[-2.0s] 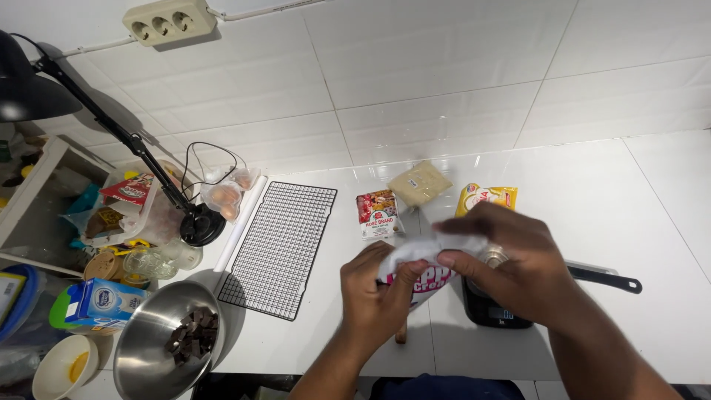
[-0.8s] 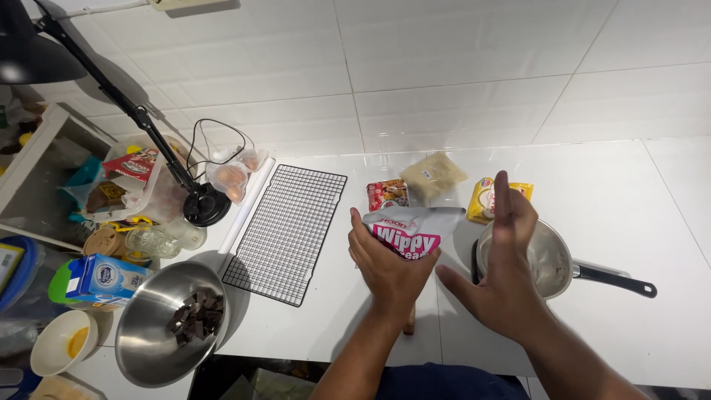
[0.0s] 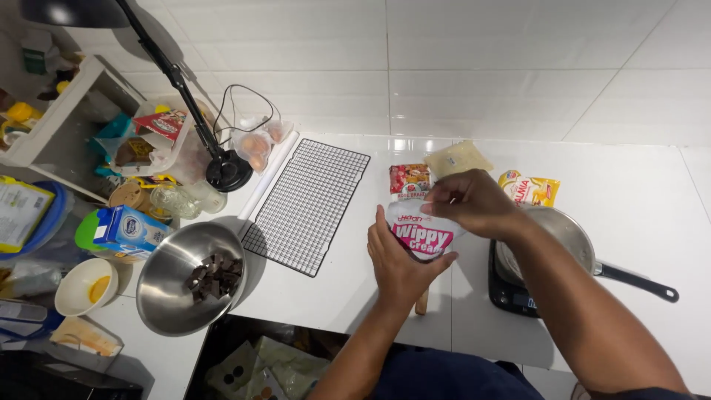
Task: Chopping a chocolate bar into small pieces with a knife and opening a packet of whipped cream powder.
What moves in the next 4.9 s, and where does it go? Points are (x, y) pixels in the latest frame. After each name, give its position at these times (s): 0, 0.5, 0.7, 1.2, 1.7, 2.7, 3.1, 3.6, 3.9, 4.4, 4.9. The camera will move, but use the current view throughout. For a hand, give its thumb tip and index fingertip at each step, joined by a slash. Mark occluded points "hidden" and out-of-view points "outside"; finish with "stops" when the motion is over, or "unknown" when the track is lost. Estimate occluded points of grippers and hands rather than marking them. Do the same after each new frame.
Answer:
Wippy Cream powder pouch: (422, 236) (414, 244) (409, 241) (392, 241) (366, 244) (362, 240) (408, 236) (404, 252) (398, 244) (402, 253) (395, 252)
left hand: (446, 254)/(382, 208) (405, 225)/(399, 227) (402, 222)/(395, 230) (390, 223)/(383, 227) (360, 236)/(358, 237) (358, 230)/(343, 252) (382, 251)/(361, 191) (366, 215)/(359, 233) (360, 213)/(349, 241) (349, 218)/(334, 262) (335, 211)/(327, 261)
right hand: (426, 210)/(425, 214) (424, 207)/(424, 210) (418, 198)/(423, 201) (402, 203)/(409, 191) (480, 336)/(473, 339) (446, 367)/(465, 332) (394, 279)/(398, 252) (421, 312)/(399, 281) (405, 311)/(403, 273) (414, 309)/(416, 275) (405, 304)/(402, 266)

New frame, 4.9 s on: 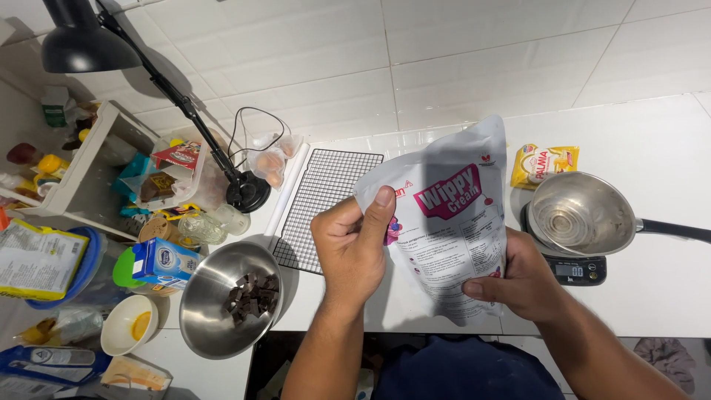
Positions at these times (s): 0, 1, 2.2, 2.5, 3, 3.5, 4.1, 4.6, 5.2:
Wippy Cream powder pouch: (447, 228) (439, 243) (480, 212) (487, 215) (511, 226) (522, 240) (532, 246) (527, 247) (505, 254)
left hand: (388, 191)/(387, 243) (380, 202)/(373, 251) (503, 285)/(489, 243) (508, 290)/(492, 240) (522, 311)/(504, 262) (531, 327)/(509, 272) (542, 339)/(522, 290) (542, 341)/(526, 293) (516, 345)/(506, 288)
right hand: (461, 282)/(450, 245) (482, 185)/(467, 178) (548, 145)/(527, 150) (561, 149)/(538, 155) (593, 162)/(569, 160) (606, 172)/(582, 165) (615, 179)/(592, 174) (609, 181)/(583, 181) (583, 190)/(559, 188)

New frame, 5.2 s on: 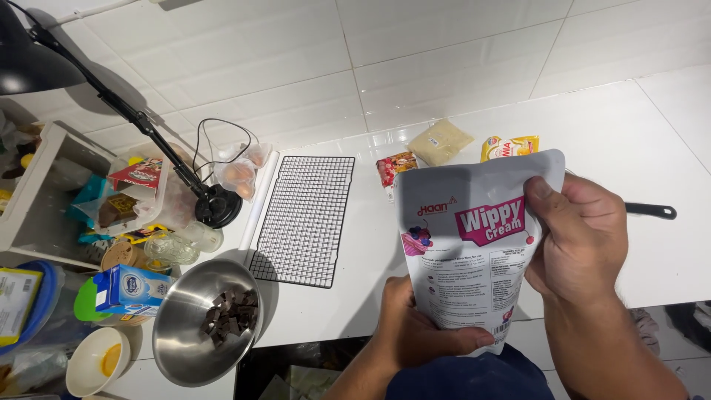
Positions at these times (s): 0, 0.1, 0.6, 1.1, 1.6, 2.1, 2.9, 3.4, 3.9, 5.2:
Wippy Cream powder pouch: (472, 249) (470, 249) (466, 242) (468, 231) (470, 228) (471, 226) (460, 230) (449, 220) (455, 218) (458, 217)
left hand: (489, 338)/(477, 282) (487, 336)/(473, 283) (484, 326)/(477, 282) (482, 316)/(476, 278) (486, 313)/(476, 274) (489, 311)/(482, 274) (475, 297)/(462, 260) (476, 283)/(462, 245) (481, 287)/(465, 246) (488, 295)/(469, 255)
right hand: (538, 181)/(517, 180) (535, 181)/(516, 182) (531, 176)/(512, 174) (532, 168)/(513, 170) (536, 161)/(516, 171) (536, 160)/(516, 170) (522, 176)/(505, 177) (504, 216)/(504, 203) (512, 203)/(511, 195) (514, 194)/(509, 191)

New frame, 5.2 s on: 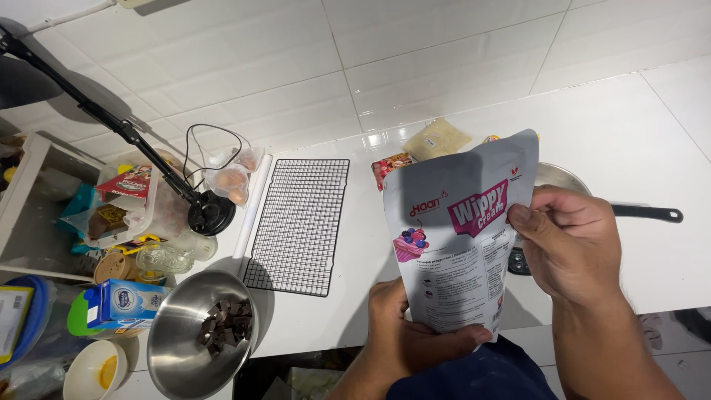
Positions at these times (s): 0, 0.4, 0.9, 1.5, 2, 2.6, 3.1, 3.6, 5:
Wippy Cream powder pouch: (457, 238) (450, 237) (450, 238) (449, 241) (442, 242) (436, 237) (425, 224) (425, 215) (456, 250)
left hand: (490, 331)/(469, 282) (479, 328)/(459, 277) (475, 333)/(459, 284) (468, 338)/(455, 286) (459, 329)/(451, 286) (453, 315)/(442, 273) (442, 294)/(436, 244) (444, 284)/(436, 235) (469, 325)/(463, 264)
right hand: (517, 211)/(512, 207) (508, 207)/(501, 205) (515, 209)/(510, 205) (517, 219)/(513, 216) (510, 221)/(507, 214) (511, 225)/(492, 207) (482, 238)/(479, 203) (479, 225)/(485, 209) (514, 276)/(525, 245)

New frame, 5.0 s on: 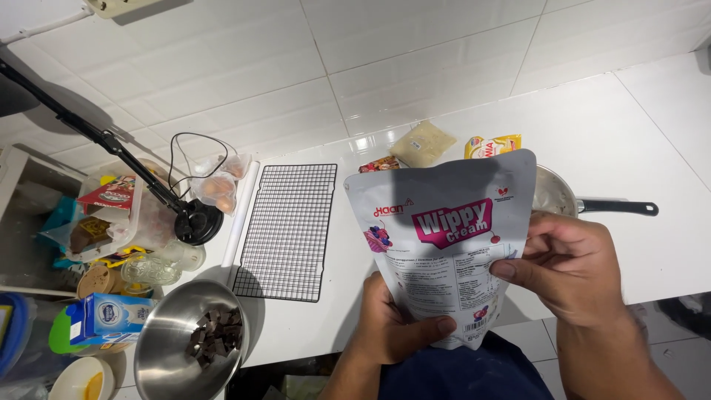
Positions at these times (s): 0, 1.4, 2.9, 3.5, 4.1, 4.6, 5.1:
Wippy Cream powder pouch: (440, 248) (441, 266) (423, 266) (419, 262) (415, 253) (418, 246) (423, 248)
left hand: (453, 321)/(447, 262) (462, 355)/(450, 290) (437, 356)/(433, 293) (433, 350)/(421, 292) (427, 337)/(414, 270) (434, 325)/(426, 280) (442, 330)/(437, 280)
right hand: (497, 272)/(506, 241) (502, 274)/(512, 239) (482, 274)/(494, 240) (477, 267)/(489, 232) (473, 257)/(483, 225) (476, 252)/(487, 224) (481, 254)/(494, 226)

